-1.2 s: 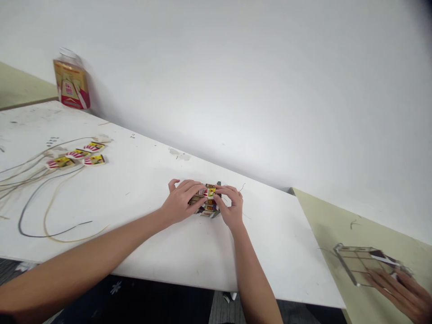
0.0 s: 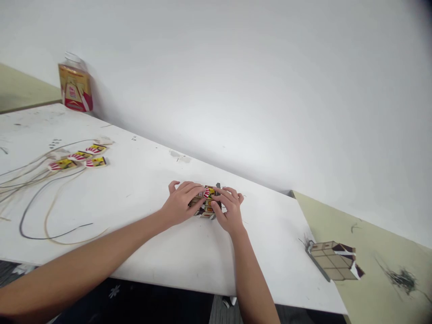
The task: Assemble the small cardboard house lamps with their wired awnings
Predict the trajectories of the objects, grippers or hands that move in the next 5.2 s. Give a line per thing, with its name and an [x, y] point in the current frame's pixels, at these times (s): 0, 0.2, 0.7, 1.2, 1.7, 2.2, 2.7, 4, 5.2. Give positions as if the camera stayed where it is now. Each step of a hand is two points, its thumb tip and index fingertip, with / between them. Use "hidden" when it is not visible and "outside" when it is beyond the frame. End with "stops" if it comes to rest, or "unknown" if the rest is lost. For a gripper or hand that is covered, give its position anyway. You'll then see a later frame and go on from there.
left hand: [202, 197]/[206, 191] [202, 197]/[207, 191] [201, 196]/[207, 194] [202, 197]/[205, 197] [202, 197]/[205, 198] [201, 197]/[206, 197] [200, 198]/[209, 195] [201, 198]/[212, 194] [194, 211]/[206, 183]
right hand: [214, 200]/[212, 201] [210, 203]/[211, 199] [206, 205]/[209, 192] [205, 205]/[208, 192] [202, 206]/[207, 193] [197, 209]/[208, 190] [199, 208]/[206, 196] [204, 200]/[210, 204] [209, 207]/[216, 194]

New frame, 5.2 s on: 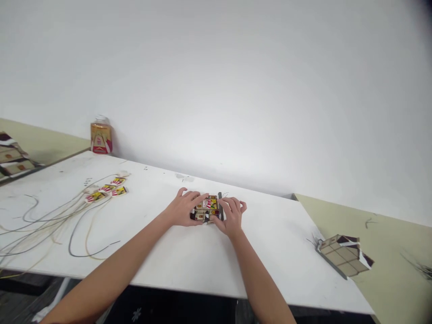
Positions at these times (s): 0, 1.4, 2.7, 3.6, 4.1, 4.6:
small cardboard house with grey base: [205, 209] hidden outside hidden hidden hidden
small cardboard house with grey base: [344, 256] [344, 256] [344, 256] [344, 256] [346, 250] [283, 202]
yellow and red striped wired awning: [124, 174] [124, 174] [124, 174] [197, 219] stops
right hand: [213, 214]/[219, 202] [214, 215]/[216, 210] [216, 212]/[217, 211] [265, 199]/[275, 195] [324, 238]/[373, 269] [277, 205]/[298, 201]

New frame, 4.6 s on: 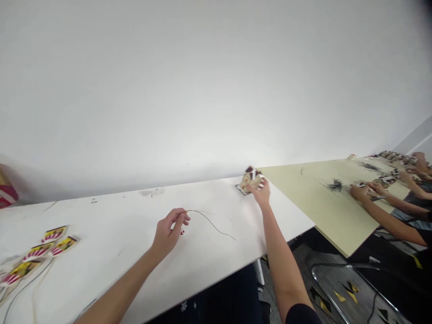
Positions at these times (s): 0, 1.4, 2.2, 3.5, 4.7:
small cardboard house with grey base: [250, 181] [172, 205] stops
yellow and red striped wired awning: [181, 231] [157, 239] hidden [194, 239] [192, 241]
left hand: [184, 215]/[187, 215] [173, 208]/[174, 208] [168, 211]/[172, 209] [187, 226]/[189, 223] [183, 223]/[183, 224]
right hand: [247, 185]/[260, 176] [191, 199]/[187, 194] [182, 213]/[185, 214] [194, 199]/[190, 202] [187, 206]/[187, 210]

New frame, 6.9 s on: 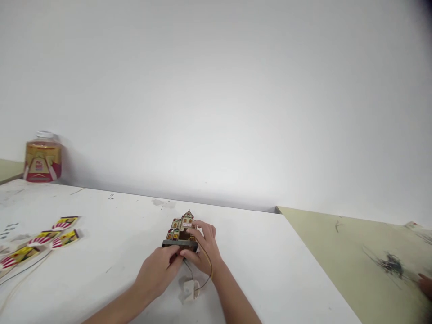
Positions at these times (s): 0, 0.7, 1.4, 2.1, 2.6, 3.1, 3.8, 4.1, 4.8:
small cardboard house with grey base: [182, 233] [185, 240] [184, 237] [182, 237] [181, 236] [181, 236] [184, 234] [185, 235] [193, 257]
yellow and red striped wired awning: [190, 291] [218, 268] [236, 230] [229, 219] [218, 224] [212, 231] [209, 226] [208, 224] [206, 232]
left hand: [179, 252]/[178, 264] [176, 249]/[171, 263] [169, 242]/[165, 252] [163, 236]/[158, 245] [154, 224]/[153, 232] [146, 215]/[144, 220] [180, 234]/[170, 242] [183, 235]/[178, 236] [181, 249]/[167, 257]
right hand: [180, 251]/[187, 231] [212, 222]/[208, 226] [222, 214]/[218, 222] [221, 221]/[226, 215] [211, 231]/[214, 220] [204, 241]/[206, 223] [201, 235]/[206, 216] [202, 234]/[209, 219] [199, 243]/[201, 225]

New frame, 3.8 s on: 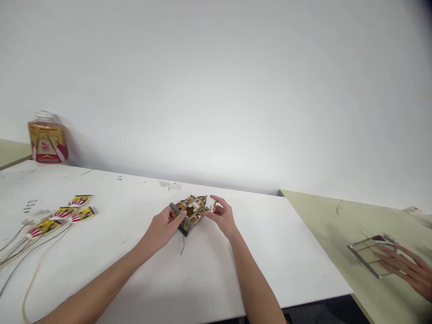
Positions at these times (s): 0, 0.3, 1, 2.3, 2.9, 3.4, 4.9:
small cardboard house with grey base: [190, 212] [190, 214] [198, 233] [196, 235] stops
yellow and red striped wired awning: [213, 206] [212, 204] [210, 211] [198, 229] stops
left hand: [185, 213]/[176, 220] [188, 214]/[184, 214] [187, 226]/[175, 232] [181, 218]/[164, 227] [182, 223]/[166, 230] [190, 223]/[173, 233] [188, 223]/[180, 236]
right hand: [205, 214]/[210, 197] [207, 213]/[213, 200] [204, 221]/[205, 205] [197, 237]/[188, 226] [193, 235]/[189, 228] stops

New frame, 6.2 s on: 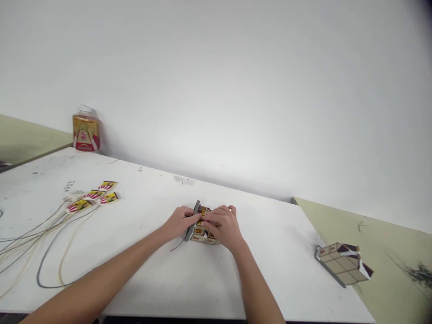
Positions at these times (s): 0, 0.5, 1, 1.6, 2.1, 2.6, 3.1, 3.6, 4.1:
small cardboard house with grey base: [203, 225] [200, 221] stops
yellow and red striped wired awning: [207, 221] [203, 217] stops
left hand: [202, 214]/[193, 225] [202, 212]/[201, 218] [200, 214]/[200, 219] [201, 213]/[201, 218] [198, 218]/[202, 217] [199, 216]/[200, 217] [200, 211]/[201, 215] [201, 211]/[201, 215] [199, 211]/[198, 216]
right hand: [202, 223]/[202, 221] [201, 217]/[200, 216] [201, 216]/[199, 216] [201, 216]/[200, 215] [200, 217]/[200, 214] [201, 216]/[199, 212] [201, 215]/[199, 210] [201, 215]/[199, 211] [202, 215]/[201, 213]

